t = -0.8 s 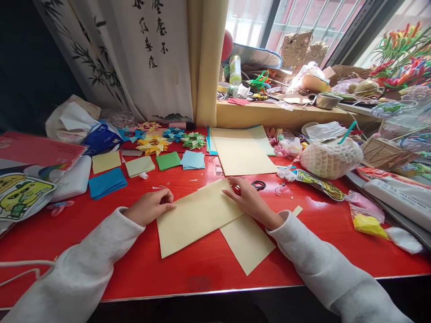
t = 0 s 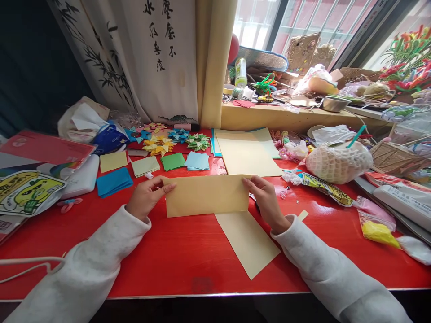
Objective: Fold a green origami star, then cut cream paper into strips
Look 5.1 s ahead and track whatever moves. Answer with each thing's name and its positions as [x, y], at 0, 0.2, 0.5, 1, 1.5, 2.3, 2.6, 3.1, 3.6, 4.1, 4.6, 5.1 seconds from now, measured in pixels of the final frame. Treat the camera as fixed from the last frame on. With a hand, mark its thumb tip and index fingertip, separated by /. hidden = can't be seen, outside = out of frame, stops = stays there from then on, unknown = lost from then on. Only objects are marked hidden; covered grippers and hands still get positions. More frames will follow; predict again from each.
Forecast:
cream paper sheet: [207, 195] [206, 196] [206, 196] [205, 195] [206, 195] [208, 188] [207, 187] [208, 211] [207, 211] [208, 211] stops
left hand: [177, 185]/[175, 185] [176, 185]/[174, 183] [173, 181]/[172, 182] [173, 182]/[172, 183] [173, 182]/[173, 182] [165, 181]/[166, 178] [165, 179]/[166, 178] [165, 224]/[175, 227] [167, 228]/[176, 229] [167, 230]/[175, 229] [175, 224]/[189, 216] [199, 214]/[201, 218]
right hand: [246, 181]/[245, 188] [246, 181]/[246, 189] [246, 181]/[248, 190] [246, 181]/[244, 187] [247, 180]/[245, 188] [253, 179]/[251, 177] [252, 180]/[248, 176] [250, 220]/[240, 220] [251, 223]/[239, 221] [252, 223]/[244, 226] [247, 225]/[243, 224] [247, 226]/[242, 225]

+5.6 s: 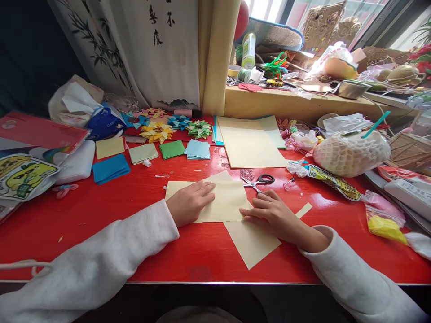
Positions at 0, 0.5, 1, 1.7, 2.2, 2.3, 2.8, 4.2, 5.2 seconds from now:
cream paper sheet: [213, 203] [211, 206] [209, 201] [202, 201] [204, 201] [203, 201] [213, 209] [213, 200] [202, 194]
cream paper sheet: [248, 237] [248, 237] [248, 237] [248, 237] [248, 237] [248, 237] [248, 237] [248, 237] [307, 234]
left hand: [202, 199]/[214, 197] [203, 200]/[215, 196] [196, 200]/[204, 191] [172, 205]/[174, 191] [172, 206]/[173, 194] [173, 204]/[173, 193] [229, 186]/[229, 182] [222, 169]/[220, 172] [192, 175]/[186, 177]
right hand: [247, 216]/[243, 217] [224, 196]/[217, 185] [228, 201]/[225, 182] [232, 202]/[231, 183] [232, 203]/[238, 176] [233, 202]/[239, 176] [249, 184]/[243, 171] [269, 168]/[261, 173] [352, 249]/[345, 223]

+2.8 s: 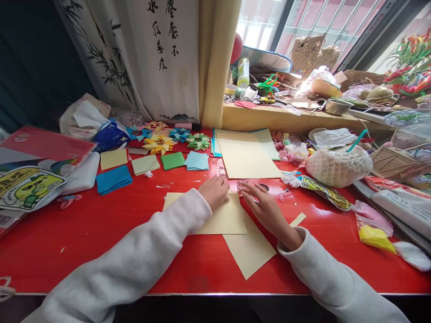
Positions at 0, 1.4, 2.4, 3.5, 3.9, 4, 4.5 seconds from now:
cream paper sheet: [212, 219] [212, 210] [201, 204] [235, 242] [237, 247] [238, 249] [249, 253]
cream paper sheet: [246, 247] [246, 247] [297, 242] [208, 224] [210, 230] [210, 232] [216, 235]
left hand: [227, 197]/[227, 193] [220, 181]/[219, 184] [192, 186]/[186, 187] [192, 186]/[194, 181] [191, 189]/[190, 186] [191, 189]/[190, 187] [196, 194]/[194, 191]
right hand: [245, 195]/[240, 183] [263, 181]/[256, 185] [331, 256]/[325, 232] [219, 200]/[219, 195] [211, 206]/[215, 190] [212, 205]/[215, 186] [211, 204]/[217, 185]

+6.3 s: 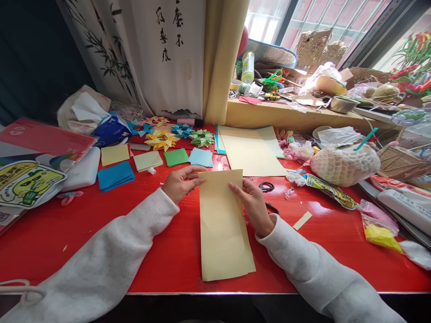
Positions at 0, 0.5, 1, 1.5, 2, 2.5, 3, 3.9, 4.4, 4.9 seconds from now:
cream paper sheet: [227, 223] [228, 222] [226, 198] [224, 186] [223, 178] [230, 171] [232, 170] [229, 172] [220, 178] [216, 173]
cream paper sheet: [224, 223] [225, 222] [224, 198] [222, 186] [221, 178] [228, 171] [230, 170] [227, 172] [219, 178] [214, 173]
left hand: [206, 179]/[207, 171] [209, 182]/[207, 180] [212, 187]/[212, 179] [211, 185]/[212, 180] [211, 185]/[209, 179] [219, 199]/[214, 186] [220, 201]/[219, 195] [219, 197]/[219, 187] [213, 188]/[212, 184] [210, 184]/[209, 181]
right hand: [234, 185]/[229, 182] [235, 184]/[229, 182] [237, 181]/[230, 178] [237, 182]/[230, 180] [237, 182]/[230, 180] [243, 179]/[237, 174] [244, 178]/[239, 173] [241, 179]/[237, 176] [236, 182]/[228, 178] [268, 207]/[263, 191]

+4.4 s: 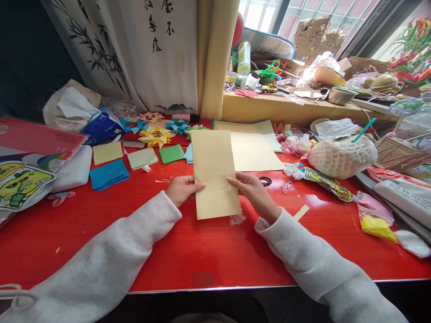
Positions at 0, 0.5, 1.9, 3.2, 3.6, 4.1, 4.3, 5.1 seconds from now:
cream paper sheet: [216, 174] [211, 169] [190, 140] [191, 138] [191, 139] [187, 137] [187, 136] [191, 139]
cream paper sheet: [215, 174] [209, 169] [188, 140] [189, 139] [189, 139] [185, 137] [185, 136] [189, 139]
black-handled scissors: [265, 182] [260, 192] [238, 199] stops
left hand: [209, 184]/[208, 181] [206, 180]/[205, 177] [187, 159]/[187, 155] [192, 159]/[189, 154] [192, 159]/[190, 154] [189, 157]/[187, 154] [188, 156]/[187, 153] [192, 159]/[189, 154]
right hand: [232, 178]/[224, 174] [265, 202]/[261, 186] [233, 205]/[223, 199] [232, 205]/[225, 199] [231, 204]/[225, 199] [230, 202]/[227, 201] stops

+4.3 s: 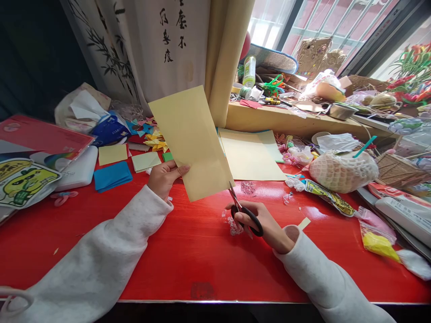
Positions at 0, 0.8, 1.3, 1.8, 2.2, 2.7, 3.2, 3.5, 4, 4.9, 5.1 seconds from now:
cream paper sheet: [194, 144] [197, 147] [198, 147] [197, 147] [195, 145] [196, 147] [201, 151] [203, 152] [205, 155] [207, 158] [209, 160]
cream paper sheet: [192, 144] [195, 147] [196, 147] [195, 147] [193, 145] [194, 147] [199, 151] [200, 152] [203, 155] [204, 158] [206, 160]
left hand: [193, 164]/[192, 160] [197, 167]/[194, 161] [196, 167]/[194, 162] [195, 166]/[194, 162] [194, 167]/[193, 162] [195, 168]/[194, 163] [197, 170]/[197, 166] [198, 172]/[198, 168] [202, 173]/[201, 169] [204, 175]/[203, 171] [204, 176]/[203, 173]
right hand: [233, 212]/[229, 211] [232, 215]/[227, 212] [231, 214]/[226, 212] [231, 214]/[229, 213] [231, 214]/[232, 219] [230, 215]/[231, 219] [229, 212]/[228, 217] [229, 212]/[227, 216] [229, 209]/[229, 218] [229, 209]/[236, 222] [230, 208]/[237, 223]

